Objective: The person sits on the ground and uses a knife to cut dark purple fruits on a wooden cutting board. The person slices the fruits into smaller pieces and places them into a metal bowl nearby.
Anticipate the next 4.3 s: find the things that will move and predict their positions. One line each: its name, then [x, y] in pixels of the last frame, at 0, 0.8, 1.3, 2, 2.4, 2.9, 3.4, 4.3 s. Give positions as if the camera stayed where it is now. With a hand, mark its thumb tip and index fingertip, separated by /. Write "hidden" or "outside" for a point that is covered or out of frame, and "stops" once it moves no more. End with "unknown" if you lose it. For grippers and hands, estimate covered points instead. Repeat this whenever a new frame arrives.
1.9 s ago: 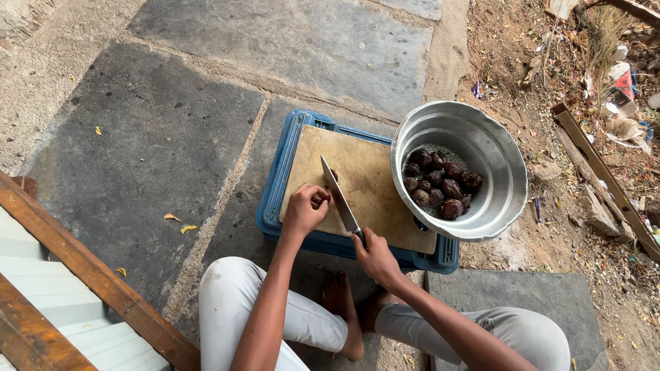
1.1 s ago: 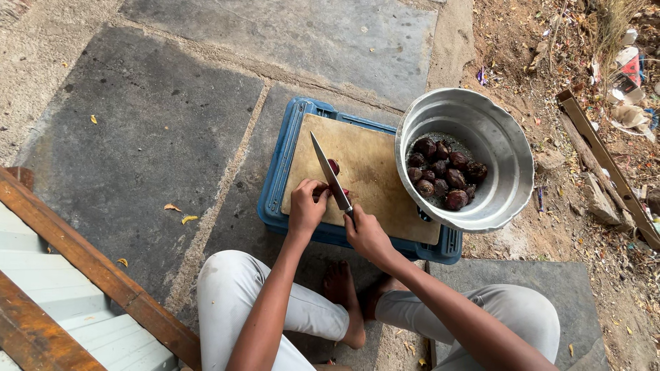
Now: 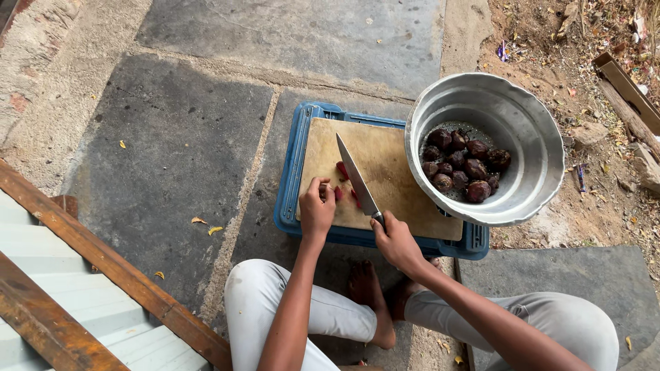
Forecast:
kitchen knife with black handle: [363, 193] [372, 182] [376, 191] [369, 182] [361, 181] [350, 192] [349, 185] [339, 177]
dark purple beetroot: [326, 192] [343, 165] [340, 165] [336, 174] [329, 179] [315, 179] [323, 181] [328, 191]
left hand: [329, 185]/[330, 180] [333, 186]/[327, 165] [348, 191]/[341, 162] [336, 184]/[334, 166] [322, 189]/[330, 172] [325, 182]/[318, 170] [324, 188]/[320, 170] [336, 191]/[334, 186]
right hand: [374, 220]/[381, 227] [375, 211]/[381, 222] [385, 208]/[381, 226] [369, 213]/[389, 219] [365, 213]/[377, 218] [360, 214]/[365, 227] [358, 207]/[363, 217] [352, 202]/[358, 207]

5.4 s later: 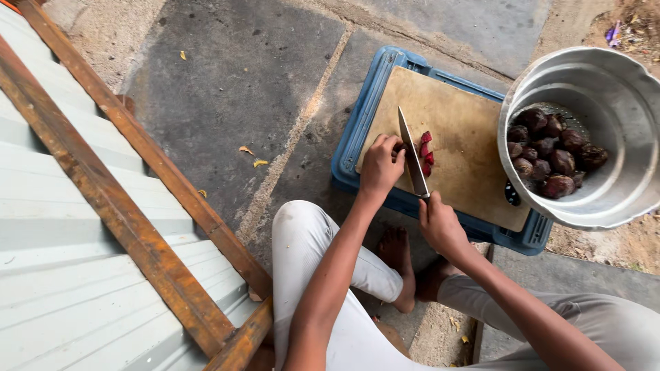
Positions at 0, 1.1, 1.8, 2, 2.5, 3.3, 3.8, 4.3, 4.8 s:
kitchen knife with black handle: [417, 173] [426, 143] [421, 151] [420, 151] [420, 168] [474, 149] [449, 157] [412, 172] [428, 159]
dark purple beetroot: [399, 153] [411, 158] [411, 163] [411, 163] [410, 165] [418, 154] [423, 156] [387, 139] [384, 142]
left hand: [405, 151]/[401, 145] [418, 163]/[417, 159] [415, 167]/[415, 162] [412, 166]/[412, 163] [412, 164]/[413, 159] [418, 159]/[420, 147] [418, 158]/[426, 148] [393, 143]/[392, 132] [390, 145]/[384, 142]
right hand: [419, 200]/[430, 204] [430, 175]/[437, 182] [427, 181]/[434, 186] [424, 184]/[434, 189] [423, 199]/[434, 198] [468, 177]/[467, 192] [448, 186]/[452, 198] [419, 198]/[426, 207] [429, 185]/[432, 199]

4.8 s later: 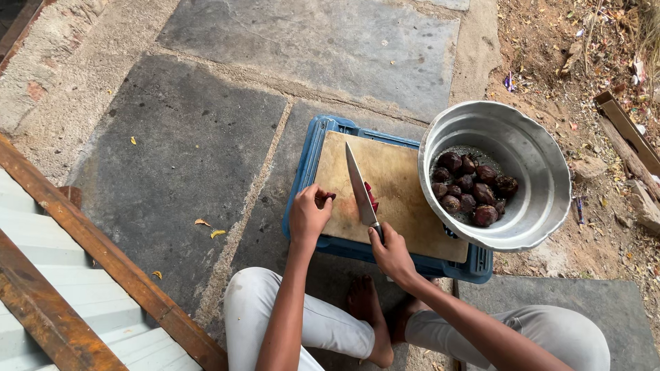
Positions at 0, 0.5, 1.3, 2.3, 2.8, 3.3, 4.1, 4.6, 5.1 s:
kitchen knife with black handle: [365, 206] [356, 203] [352, 200] [379, 215] [368, 233] [453, 141] [538, 148] [542, 141] [543, 143]
dark purple beetroot: [323, 197] [336, 198] [342, 205] [344, 200] [367, 193] [362, 199] [354, 194] [354, 199] [462, 169]
bunch of red beetroot pieces: [371, 198] [371, 198] [371, 198] [371, 198] [371, 198] [377, 210] [388, 219] stops
left hand: [329, 199]/[322, 197] [339, 202]/[338, 195] [344, 203]/[341, 199] [340, 208]/[342, 186] [333, 192]/[319, 170] [366, 222]/[367, 180] [348, 199]/[353, 184] [347, 202]/[348, 191] [433, 181]/[439, 147]
right hand: [369, 230]/[376, 242] [364, 231]/[371, 239] [364, 231]/[373, 232] [384, 227]/[389, 242] [381, 249]/[381, 266] [453, 179]/[437, 195] [525, 173]/[506, 191] [528, 160]/[509, 177] [531, 156]/[510, 170]

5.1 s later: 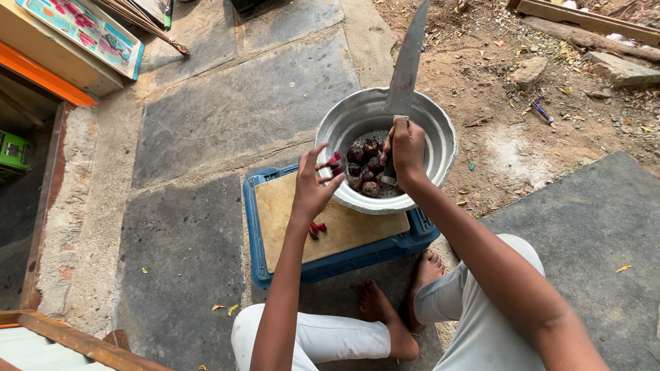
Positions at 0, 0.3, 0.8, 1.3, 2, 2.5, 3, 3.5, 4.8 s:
kitchen knife with black handle: [400, 101] [449, 92] [456, 87] [452, 87] [453, 94] [442, 83] [320, 199] [312, 212] [336, 230]
dark purple beetroot: [334, 161] [384, 150] [384, 150] [384, 150] hidden hidden hidden hidden hidden
bunch of red beetroot pieces: [318, 229] [318, 229] [314, 218] [363, 159] hidden hidden hidden hidden hidden
round dark purple beetroot: hidden hidden hidden hidden hidden [351, 172] [306, 226] stops
left hand: [340, 177]/[329, 149] [324, 192]/[311, 177] [323, 228]/[323, 220] [365, 164]/[354, 139] [381, 170]/[400, 167] [348, 183]/[345, 156] [316, 230]/[303, 220] [315, 233]/[304, 224] [309, 237]/[295, 221]
right hand: [398, 115]/[392, 135] [444, 103]/[431, 116] [451, 96]/[436, 110] [447, 96]/[434, 110] [448, 101]/[433, 113] [434, 93]/[424, 105] [326, 214]/[334, 219] [320, 227]/[330, 228] [346, 247]/[357, 249]

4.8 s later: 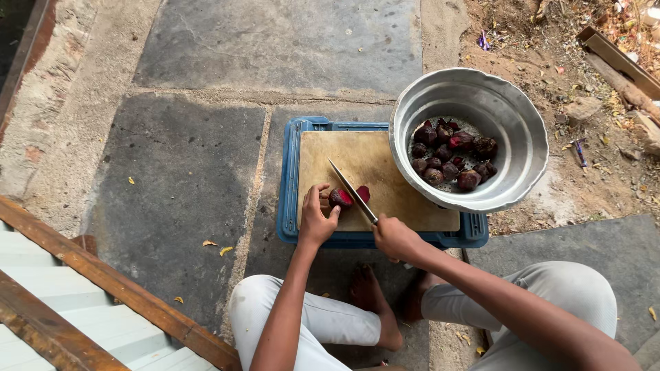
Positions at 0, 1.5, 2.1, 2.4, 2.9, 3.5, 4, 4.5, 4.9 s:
kitchen knife with black handle: [365, 208] [368, 177] [368, 177] [368, 177] [372, 180] [375, 182] [351, 188] [350, 194] [368, 217]
round dark purple beetroot: [339, 198] [326, 204] [330, 195] [330, 196] [331, 199] [338, 209] stops
left hand: [338, 209]/[328, 188] [345, 208]/[326, 192] [340, 189]/[334, 180] [338, 191]/[332, 182] [344, 208]/[331, 190] [346, 217]/[338, 195] [346, 212]/[341, 202] stops
right hand: [373, 228]/[383, 233] [362, 204]/[374, 189] outside [419, 191]/[384, 207] [382, 220]/[387, 201] [380, 204]/[391, 205] [359, 209]/[365, 216] [360, 221]/[371, 223] [376, 240]/[387, 245]

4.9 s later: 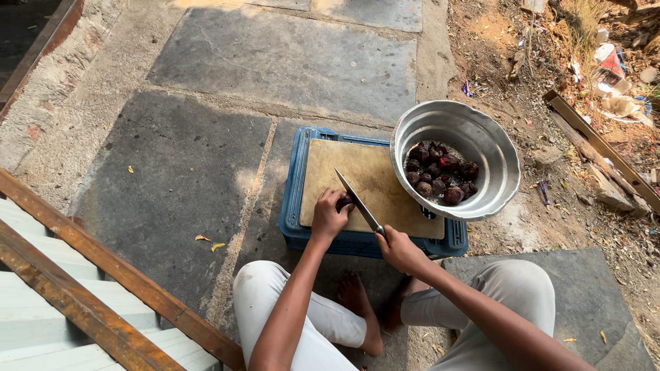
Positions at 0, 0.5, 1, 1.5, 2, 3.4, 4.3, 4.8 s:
kitchen knife with black handle: [368, 217] [365, 220] [354, 207] [348, 222] [346, 208] [356, 221] [352, 212] [354, 212]
round dark purple beetroot: [343, 203] [345, 206] [344, 201] [339, 193] [334, 197] [335, 202] [349, 208] [335, 214]
left hand: [352, 206]/[348, 198] [350, 202]/[343, 196] [351, 201]/[343, 196] [339, 199]/[336, 192] [331, 205]/[329, 192] [348, 205]/[334, 198] [348, 219]/[350, 208] [340, 223]/[333, 201]
right hand: [377, 235]/[385, 242] [371, 235]/[379, 234] [361, 223]/[368, 225] [360, 245]/[367, 249] [358, 218]/[364, 228] [362, 243]/[372, 250] [360, 229]/[366, 235] [364, 226]/[370, 236]

